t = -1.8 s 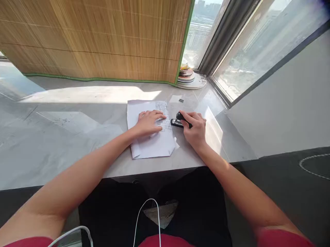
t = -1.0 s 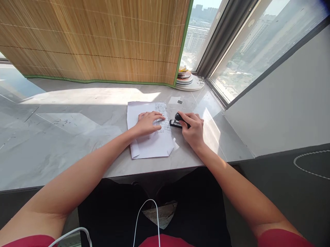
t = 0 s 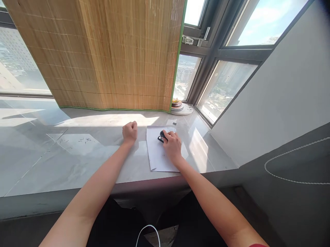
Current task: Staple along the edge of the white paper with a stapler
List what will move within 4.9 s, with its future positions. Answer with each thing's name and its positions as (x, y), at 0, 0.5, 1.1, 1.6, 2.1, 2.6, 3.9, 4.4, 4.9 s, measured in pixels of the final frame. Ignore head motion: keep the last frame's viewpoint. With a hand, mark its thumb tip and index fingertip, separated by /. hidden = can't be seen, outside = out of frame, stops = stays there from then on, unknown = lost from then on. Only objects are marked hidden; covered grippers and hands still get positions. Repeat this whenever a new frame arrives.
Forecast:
black stapler with orange button: (162, 137) (183, 141) (183, 141) (183, 141) (183, 141) (157, 140) (160, 143) (159, 142) (160, 144)
left hand: (134, 123)/(136, 130) (136, 123)/(135, 131) (112, 120)/(110, 127) (102, 137)/(101, 144) (139, 146)/(142, 141) (141, 146)/(144, 140) unknown
right hand: (166, 138)/(163, 132) (182, 128)/(180, 122) (135, 129)/(134, 124) (122, 131)/(125, 124) (152, 133)/(152, 126) (158, 147)/(158, 142) (169, 141)/(164, 142) (169, 142)/(163, 143) (169, 141)/(169, 136)

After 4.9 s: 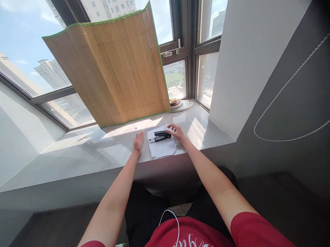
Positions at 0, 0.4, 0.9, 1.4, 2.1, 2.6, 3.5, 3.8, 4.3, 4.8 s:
left hand: (137, 134)/(143, 131) (136, 137)/(143, 132) (140, 137)/(150, 134) (144, 137)/(149, 134) (156, 138)/(155, 137) (159, 140)/(158, 141) (156, 138)/(157, 141) (155, 137)/(156, 140) (156, 138)/(157, 141) (146, 135)/(148, 137)
right hand: (166, 131)/(167, 128) (165, 136)/(164, 134) (161, 139)/(159, 142) (162, 138)/(159, 140) (161, 136)/(162, 133) (159, 142)/(158, 142) (182, 126)/(182, 121) (182, 126)/(181, 126) (183, 119)/(186, 116) (180, 125)/(179, 122)

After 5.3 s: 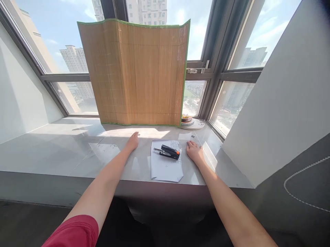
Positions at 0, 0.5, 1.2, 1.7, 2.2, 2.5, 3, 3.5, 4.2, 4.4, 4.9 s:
left hand: (138, 139)/(141, 136) (141, 151)/(146, 148) (154, 152)/(157, 149) (153, 153)/(157, 149) (154, 153)/(157, 153) (155, 153)/(157, 154) (154, 152)/(158, 152) (154, 152)/(158, 150) (155, 154)/(158, 151) (156, 154)/(157, 150) (157, 154)/(156, 151)
right hand: (189, 146)/(187, 143) (189, 147)/(187, 144) (169, 155)/(167, 148) stops

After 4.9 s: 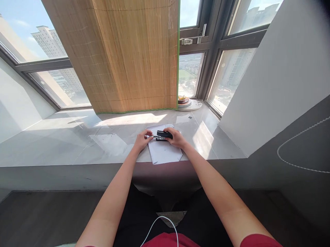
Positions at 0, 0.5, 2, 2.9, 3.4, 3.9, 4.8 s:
black stapler with orange button: (164, 135) (166, 134) (189, 138) (182, 137) stops
left hand: (153, 138)/(152, 134) (151, 137)/(151, 135) (162, 149)/(163, 142) (172, 153)/(177, 145) (173, 153)/(181, 146) unknown
right hand: (166, 138)/(163, 132) (168, 137)/(165, 131) (188, 139)/(188, 133) (186, 140)/(179, 132) (187, 140)/(178, 133) stops

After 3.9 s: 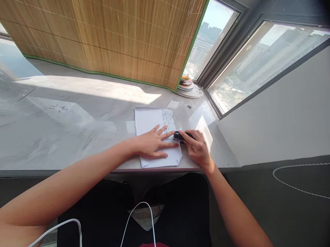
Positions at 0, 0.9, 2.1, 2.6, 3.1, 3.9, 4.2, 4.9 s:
black stapler with orange button: (181, 137) (181, 137) (187, 132) stops
right hand: (187, 140)/(178, 131) (188, 141)/(175, 132) (193, 136)/(188, 124) stops

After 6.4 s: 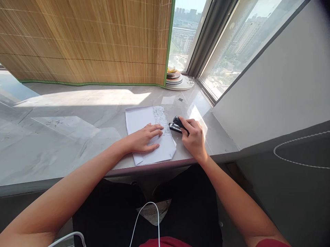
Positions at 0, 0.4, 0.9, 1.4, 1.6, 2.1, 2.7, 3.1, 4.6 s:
black stapler with orange button: (178, 126) (178, 125) (178, 126) (178, 125) (178, 125) (178, 126) (183, 125) (147, 117) (144, 117)
left hand: (158, 146)/(164, 138) (159, 146)/(167, 136) (158, 146)/(163, 138) (158, 146)/(167, 136) (158, 146)/(167, 136) (158, 146)/(166, 137) (149, 123)/(147, 122) (118, 102)/(112, 117) (100, 124)/(93, 134)
right hand: (184, 128)/(178, 116) (185, 128)/(178, 117) (185, 129)/(178, 117) (185, 129)/(179, 116) (185, 129)/(179, 117) (185, 129)/(179, 117) (184, 127)/(184, 121) (148, 121)/(148, 118) (141, 103)/(145, 97)

